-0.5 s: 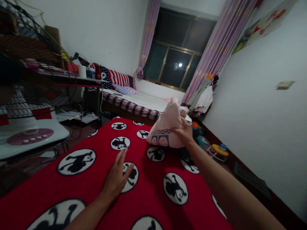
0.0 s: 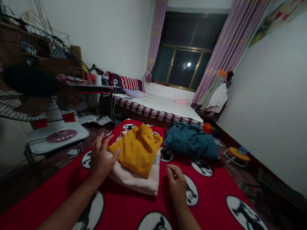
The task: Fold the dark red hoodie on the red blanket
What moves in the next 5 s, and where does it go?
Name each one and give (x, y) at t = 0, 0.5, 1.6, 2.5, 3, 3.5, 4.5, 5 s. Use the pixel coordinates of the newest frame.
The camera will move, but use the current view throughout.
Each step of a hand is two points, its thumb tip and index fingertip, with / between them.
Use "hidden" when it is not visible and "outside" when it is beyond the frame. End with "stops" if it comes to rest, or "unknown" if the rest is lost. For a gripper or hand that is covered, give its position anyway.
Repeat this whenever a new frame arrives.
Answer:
pink and yellow folded clothes bundle: (137, 157) (137, 156) (139, 154) (134, 104) hidden hidden hidden hidden
teal garment: (190, 141) (190, 141) (190, 141) (190, 141) (190, 141) (187, 139) (132, 146) (156, 154)
left hand: (120, 148)/(115, 137) (133, 180)/(142, 161) (127, 168)/(136, 147) (142, 76)/(135, 70) unknown
right hand: (170, 168)/(166, 167) (167, 169)/(165, 172) (165, 170)/(163, 174) (166, 169)/(163, 174) (186, 155)/(188, 150) (199, 150)/(203, 144) (145, 155)/(142, 156) (202, 148)/(206, 148)

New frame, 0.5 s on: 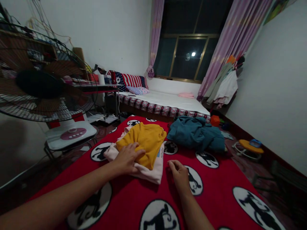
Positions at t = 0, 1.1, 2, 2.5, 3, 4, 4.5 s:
pink and yellow folded clothes bundle: (140, 149) (142, 148) (134, 99) hidden hidden hidden hidden
teal garment: (196, 134) (196, 134) (196, 134) (196, 134) (191, 133) (134, 140) (158, 147)
left hand: (138, 171)/(145, 154) (131, 161)/(139, 141) (139, 70)/(132, 64) unknown
right hand: (169, 161)/(168, 164) (168, 162)/(166, 166) (168, 161)/(166, 166) (189, 148)/(191, 142) (204, 143)/(209, 137) (147, 148)/(145, 149) (207, 141)/(212, 141)

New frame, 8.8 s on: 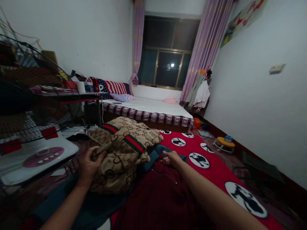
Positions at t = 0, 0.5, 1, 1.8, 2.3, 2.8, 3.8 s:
teal garment: (98, 203) (98, 203) (98, 203) (98, 203) (98, 203) (98, 203) (114, 175)
beige patterned garment with red-green stripes: (122, 152) (117, 153) (116, 150) (113, 152) (114, 149) (116, 147) (116, 138)
left hand: (105, 151)/(100, 148) (98, 154)/(92, 152) (106, 154)/(98, 150) (84, 154)/(84, 149) unknown

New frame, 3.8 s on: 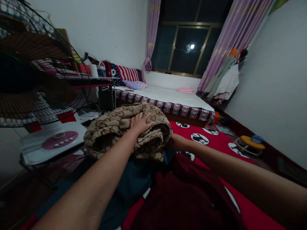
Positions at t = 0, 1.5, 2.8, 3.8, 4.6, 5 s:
teal garment: (127, 182) outside stops
beige patterned garment with red-green stripes: (129, 131) (133, 136) (138, 142) stops
dark red hoodie: (185, 198) (185, 198) outside outside outside outside
left hand: (154, 122)/(149, 114) (164, 143)/(169, 142) (199, 228)/(198, 205) (175, 198)/(166, 172) (180, 193)/(182, 193) outside
right hand: (162, 141)/(160, 134) outside/(206, 202) outside/(223, 222) outside outside outside

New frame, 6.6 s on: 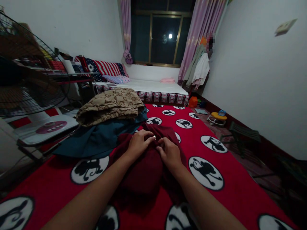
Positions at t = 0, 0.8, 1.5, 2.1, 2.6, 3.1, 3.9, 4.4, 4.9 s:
dark red hoodie: (148, 165) (144, 166) (144, 166) (143, 166) (142, 165) (140, 165) (144, 162) (162, 125) (171, 152)
left hand: (154, 139)/(154, 137) (154, 153)/(158, 149) (158, 147)/(154, 152) (155, 146)/(155, 148) (140, 128)/(140, 130) (131, 123)/(132, 124) (134, 119)/(132, 121) (115, 113)/(118, 116) (154, 135)/(151, 131)
right hand: (158, 148)/(158, 145) (162, 149)/(160, 151) (164, 146)/(162, 146) (156, 151)/(158, 143) (158, 152)/(157, 155) (161, 152)/(160, 152) (135, 183)/(137, 159) unknown

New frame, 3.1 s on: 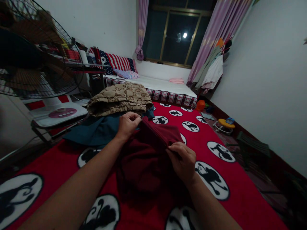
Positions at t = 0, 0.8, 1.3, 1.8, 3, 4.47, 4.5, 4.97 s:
dark red hoodie: (149, 161) (152, 159) (172, 124) (179, 153) (179, 151) (183, 149) stops
left hand: (139, 119)/(140, 119) (144, 115)/(142, 116) (125, 106)/(127, 110) (161, 133)/(158, 129) (130, 108)/(127, 103) (168, 157)/(179, 148) (167, 155)/(177, 147) (150, 143)/(157, 146)
right hand: (168, 151)/(168, 151) (138, 178)/(142, 155) unknown

